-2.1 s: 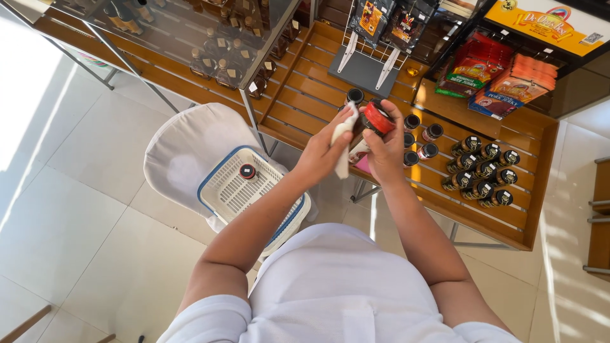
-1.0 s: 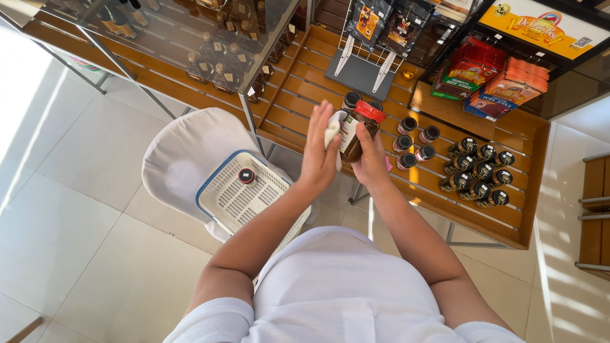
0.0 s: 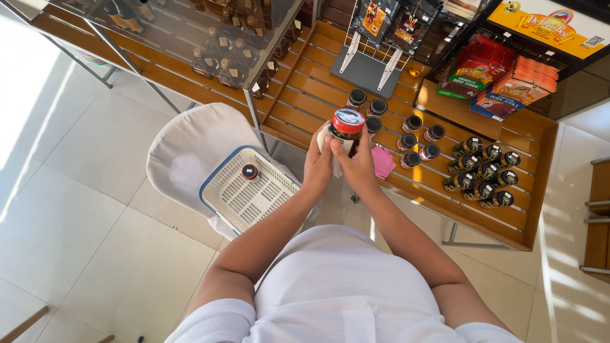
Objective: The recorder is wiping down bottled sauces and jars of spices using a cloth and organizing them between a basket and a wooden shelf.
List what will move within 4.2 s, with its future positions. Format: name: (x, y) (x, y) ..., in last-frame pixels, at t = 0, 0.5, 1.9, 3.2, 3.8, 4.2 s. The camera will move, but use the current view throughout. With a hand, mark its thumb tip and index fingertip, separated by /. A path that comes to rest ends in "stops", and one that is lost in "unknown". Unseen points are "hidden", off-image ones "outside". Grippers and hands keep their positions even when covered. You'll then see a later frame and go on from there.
white cloth: (326, 145) (357, 134) (309, 117) (290, 120) (292, 103) (285, 101)
tall jar with red-rimmed lid: (345, 131) (362, 156) (331, 151) (308, 98) (305, 81) (299, 80)
left hand: (329, 135)/(329, 120) (362, 149)/(365, 122) (313, 116)/(320, 113) (281, 107)/(284, 110) (284, 95)/(285, 97) (279, 94)/(280, 96)
right hand: (329, 142)/(359, 118) (375, 133)/(353, 127) (321, 147)/(325, 130) (296, 92)/(312, 76) (295, 79)/(306, 64) (291, 79)/(300, 63)

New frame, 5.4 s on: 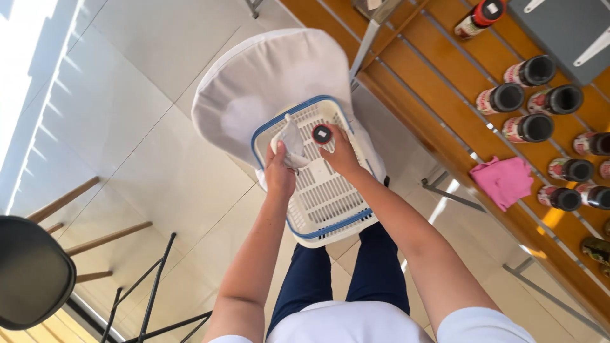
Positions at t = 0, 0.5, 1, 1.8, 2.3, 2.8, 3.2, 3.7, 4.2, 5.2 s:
white cloth: (291, 145) (285, 160) (356, 215) (541, 338) (544, 326) (488, 280) (565, 311) outside outside (533, 319)
tall jar with red-rimmed lid: (323, 135) (314, 138) (352, 165) (462, 247) (578, 290) (555, 295) (570, 289) (571, 303) (540, 318) outside
left hand: (279, 142)/(280, 133) (270, 158)/(273, 150) (359, 231)/(361, 216) (534, 340)/(564, 324) (543, 321)/(554, 289) (501, 259)/(500, 249) (576, 327)/(577, 294) outside outside (532, 294)/(542, 285)
right hand: (319, 151)/(328, 125) (300, 146)/(312, 129) (332, 207)/(347, 188) (490, 286)/(495, 256) outside outside outside outside/(592, 318) outside/(568, 326) outside

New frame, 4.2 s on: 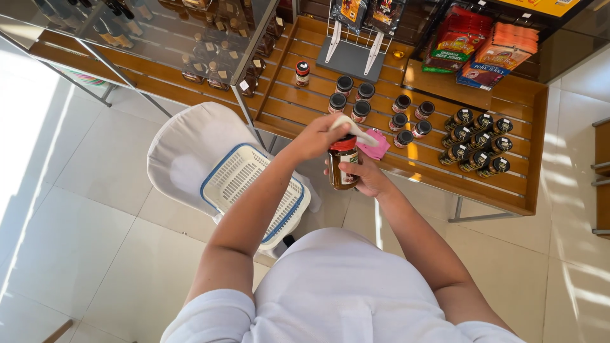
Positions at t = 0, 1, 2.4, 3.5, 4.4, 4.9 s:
white cloth: (353, 130) (365, 177) (291, 110) (299, 103) (286, 96) (284, 101)
tall jar with red-rimmed lid: (302, 74) (302, 74) (302, 74) (302, 74) (294, 88) (293, 96)
tall jar with red-rimmed lid: (343, 161) (399, 133) (299, 72) (295, 74) (288, 68) (288, 68)
left hand: (349, 129)/(347, 134) (350, 160)/(357, 156) (293, 108)/(294, 103) (296, 106)/(301, 96) (281, 96)/(286, 83) (280, 102)/(284, 88)
right hand: (337, 165)/(336, 146) (372, 152)/(377, 131) (298, 104)/(315, 96) (310, 103)/(301, 87) (291, 85)/(291, 72) (289, 92)/(288, 79)

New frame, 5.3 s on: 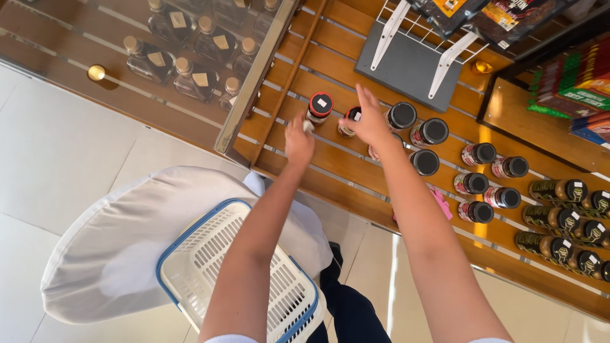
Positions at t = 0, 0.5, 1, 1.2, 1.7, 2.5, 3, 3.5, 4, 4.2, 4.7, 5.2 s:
white cloth: (308, 126) (323, 138) (337, 185) (342, 238) (377, 309) outside outside outside (481, 306) (466, 275) (420, 225) (426, 212)
left hand: (305, 135)/(303, 113) (317, 144)/(318, 125) (332, 186)/(329, 167) (336, 239)/(339, 222) (361, 296)/(382, 282) outside outside outside/(489, 341) (446, 285)/(452, 269) (431, 257)/(428, 239) (404, 220)/(401, 205) (408, 203)/(407, 196)
right hand: (338, 123)/(358, 86) (350, 133)/(353, 103) (334, 190)/(346, 162) (337, 239)/(345, 216) (364, 279)/(368, 265) outside outside (484, 338)/(480, 328) (478, 278)/(479, 268) (468, 248)/(467, 240) (412, 212)/(412, 207) (414, 183)/(421, 166)

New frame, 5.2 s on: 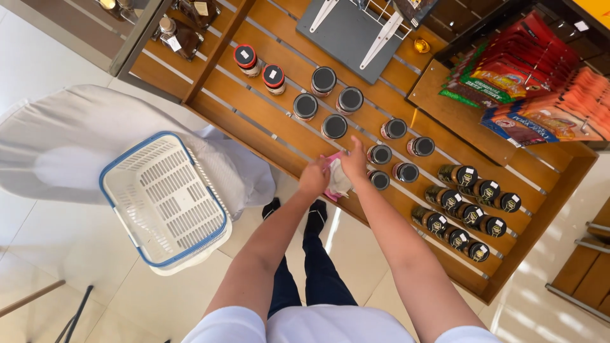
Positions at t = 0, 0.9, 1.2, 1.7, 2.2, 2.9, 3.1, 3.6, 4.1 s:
white cloth: (338, 178) (346, 164) stops
short jar with black lid: (305, 107) (305, 100) (270, 128) (149, 159) (147, 152) (164, 161) stops
short jar with black lid: (334, 128) (331, 121) (305, 135) (169, 162) (167, 151) (187, 157) stops
short jar with black lid: (349, 100) (349, 100) (349, 100) (349, 100) (349, 100) (349, 100) (349, 100) (349, 100) (369, 104)
left hand: (328, 169)/(330, 162) (310, 114)/(299, 85) (278, 139)/(262, 111) (163, 168)/(137, 147) (161, 159)/(135, 143) (196, 167)/(193, 148) (259, 161)/(263, 147) (361, 114)/(357, 112) (365, 95)/(355, 106)
right hand: (342, 150)/(353, 135) (319, 132)/(340, 109) (292, 146)/(313, 122) (164, 178)/(176, 144) (171, 165)/(170, 136) (216, 160)/(223, 145) (308, 153)/(315, 148) (371, 114)/(395, 107) (359, 116)/(379, 92)

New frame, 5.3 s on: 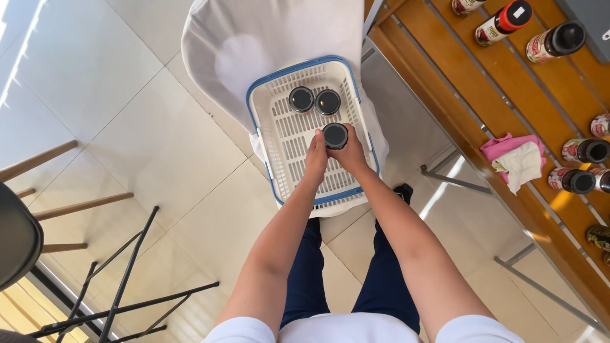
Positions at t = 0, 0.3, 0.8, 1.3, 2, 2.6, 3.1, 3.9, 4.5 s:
short jar with black lid: (556, 42) (556, 42) (556, 42) (556, 42) (519, 80) (457, 116) (351, 137) (327, 136) (323, 139)
left hand: (319, 127)/(321, 131) (318, 113)/(316, 119) (365, 120)/(369, 115) (497, 99)/(495, 96) (493, 98)/(484, 101) (435, 97)/(434, 103) (329, 128)/(339, 125) (314, 127)/(314, 138) (310, 126)/(307, 132)
right hand: (321, 148)/(339, 125) (319, 140)/(330, 118) (383, 145)/(396, 129) (494, 103)/(529, 92) (489, 88)/(520, 75) (448, 118)/(450, 100) (360, 129)/(355, 121) (319, 151)/(335, 122) (323, 155)/(327, 128)

